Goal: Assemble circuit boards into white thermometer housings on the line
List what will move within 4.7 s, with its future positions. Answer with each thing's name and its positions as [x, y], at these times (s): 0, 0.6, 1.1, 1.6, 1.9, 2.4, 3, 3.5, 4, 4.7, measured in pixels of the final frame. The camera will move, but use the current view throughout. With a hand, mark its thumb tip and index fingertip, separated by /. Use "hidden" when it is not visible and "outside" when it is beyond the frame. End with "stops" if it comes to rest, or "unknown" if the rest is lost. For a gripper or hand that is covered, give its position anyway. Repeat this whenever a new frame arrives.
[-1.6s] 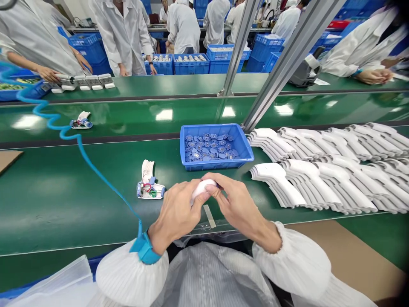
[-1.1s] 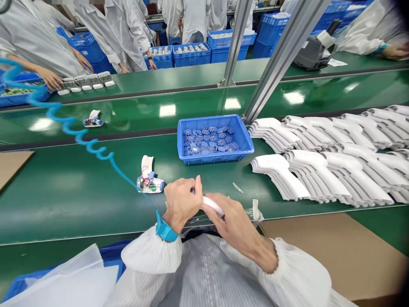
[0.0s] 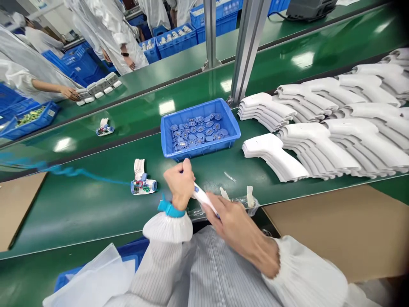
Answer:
white and blue thermometer: [203, 198] [212, 191] [85, 100] [133, 105] stops
thermometer half with circuit board: [105, 129] [105, 129] [105, 129] [97, 109] [136, 161] [184, 186] [186, 193] [182, 182] [168, 197] [168, 194]
white thermometer cover shell: [268, 148] [268, 148] [268, 148] [268, 148] [268, 148] [268, 148] [267, 144] [190, 189] [178, 198] [177, 193]
left hand: [188, 156]/[193, 175] [198, 191]/[198, 182] [110, 106]/[113, 112] [113, 112]/[112, 114] [149, 165]/[148, 163] [192, 188]/[182, 183] [184, 188]/[189, 187] [189, 191]/[192, 184] [189, 197]/[189, 195] [186, 196]/[177, 200]
right hand: [205, 202]/[201, 196] [222, 200]/[219, 191] unknown

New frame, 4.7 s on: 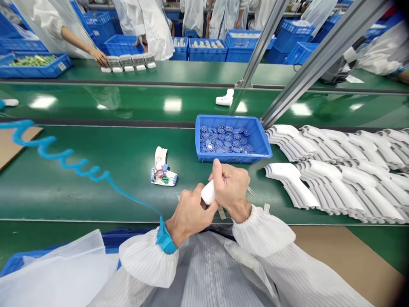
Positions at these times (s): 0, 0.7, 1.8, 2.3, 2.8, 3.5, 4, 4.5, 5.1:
thermometer half with circuit board: [208, 193] [230, 183] [230, 180] [243, 201] [241, 201] [129, 100] [201, 96] stops
thermometer half with circuit board: [162, 171] [162, 171] [162, 171] [162, 171] [162, 171] [162, 171] [167, 166] [212, 193] [222, 201]
white thermometer cover shell: [208, 194] [229, 188] [230, 183] [242, 203] [240, 204] [129, 100] [201, 96] stops
left hand: [217, 199]/[206, 200] [220, 194]/[217, 189] [227, 184]/[224, 179] [221, 177]/[212, 196] [214, 166]/[212, 185] [107, 97]/[117, 114] [164, 158]/[161, 165] [216, 197]/[217, 192] [223, 197]/[219, 194]
right hand: [216, 162]/[213, 182] [211, 144]/[209, 141] [235, 177]/[226, 170] [238, 210]/[230, 200] [224, 205]/[222, 207] [183, 187]/[182, 174] [167, 188]/[172, 178] [224, 189]/[222, 195] [287, 184]/[299, 179]

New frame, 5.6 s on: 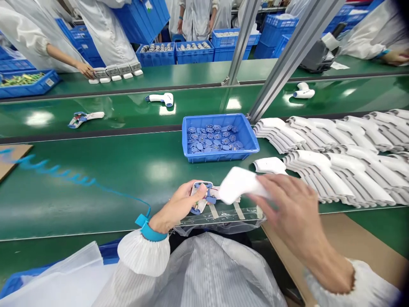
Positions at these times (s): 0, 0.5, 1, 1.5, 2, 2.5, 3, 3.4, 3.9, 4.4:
thermometer half with circuit board: [208, 194] [209, 190] [200, 199] [202, 198] [184, 188] [173, 181] [196, 170] [207, 180] [208, 190] [201, 197]
white thermometer cover shell: [242, 184] [210, 196] [198, 202] [201, 202] [184, 192] [171, 181] [195, 174] [207, 182] [208, 191] [201, 201]
small blue cap: hidden hidden hidden hidden hidden [205, 144] [205, 167] [228, 179] hidden hidden
left hand: [209, 185]/[211, 190] [218, 199]/[213, 191] [210, 205]/[210, 201] [211, 203]/[203, 200] [176, 191]/[174, 175] [179, 176]/[175, 177] [201, 176]/[199, 171] [202, 177]/[199, 180] [195, 169]/[189, 186] [183, 168]/[188, 185]
right hand: [255, 191]/[259, 180] [215, 207]/[213, 201] [194, 172]/[206, 192] [201, 166]/[206, 187] [200, 147]/[201, 142] [201, 142]/[200, 142] [199, 170]/[189, 162] [218, 179]/[213, 174] [213, 195]/[212, 190] [201, 202]/[203, 205]

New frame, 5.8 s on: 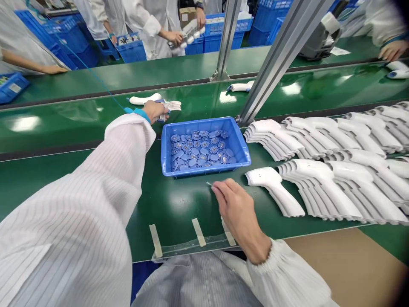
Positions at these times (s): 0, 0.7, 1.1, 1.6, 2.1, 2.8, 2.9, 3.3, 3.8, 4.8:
thermometer half with circuit board: hidden [121, 251] [134, 249] [169, 247] [174, 245] [178, 251] [175, 250] [167, 238] [151, 260] [152, 265]
white thermometer cover shell: [272, 182] [272, 182] [272, 182] [272, 182] [272, 182] [265, 180] [266, 180] [194, 223] [181, 228] [185, 229]
right hand: [218, 189]/[213, 189] [155, 229]/[161, 229] [215, 203]/[222, 204] [190, 223]/[197, 226] [191, 220]/[195, 222] [266, 192]/[274, 188] [265, 195]/[272, 185] [204, 228]/[202, 213] [173, 203]/[184, 217] [175, 195]/[186, 215]

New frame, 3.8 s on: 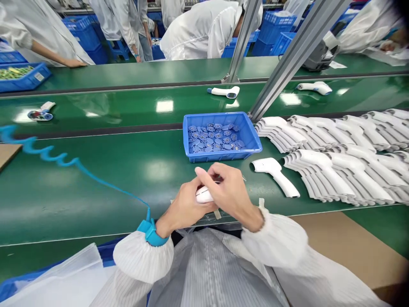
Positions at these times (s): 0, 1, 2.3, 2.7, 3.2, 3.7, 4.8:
thermometer half with circuit board: [205, 193] [205, 199] [154, 178] [191, 189] [191, 188] [204, 185] [195, 198]
white thermometer cover shell: [205, 197] [206, 201] [154, 178] [188, 191] [189, 190] [204, 188] [195, 199]
small blue cap: hidden hidden [194, 134] [194, 157] [202, 165] hidden [217, 203]
left hand: [219, 203]/[215, 191] [213, 200]/[208, 197] [161, 170]/[161, 169] [194, 165]/[198, 171] [200, 171]/[201, 177] [201, 182]/[197, 182] [175, 175]/[169, 186]
right hand: [204, 172]/[211, 185] [205, 166]/[210, 186] [194, 134]/[191, 134] [196, 164]/[193, 156] [211, 171]/[197, 163] [214, 182]/[208, 180] [202, 199]/[198, 199]

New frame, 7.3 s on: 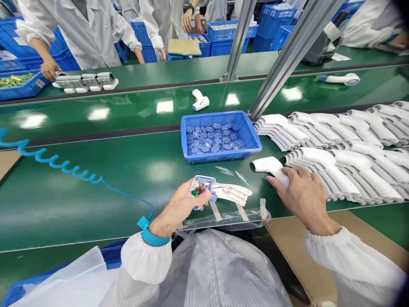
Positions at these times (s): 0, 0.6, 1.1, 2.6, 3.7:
thermometer half with circuit board: [216, 189] [202, 190] [213, 185] [204, 207] [166, 186]
white thermometer cover shell: [272, 168] [231, 187] [212, 196] [205, 209] [165, 190]
left hand: [214, 190]/[212, 187] [205, 180]/[209, 182] [214, 204]/[205, 182] [211, 212]/[210, 202] [166, 196]/[161, 187]
right hand: [271, 176]/[282, 170] [244, 194]/[249, 184] [215, 201]/[223, 205] [200, 179]/[211, 203] [214, 140]/[211, 144]

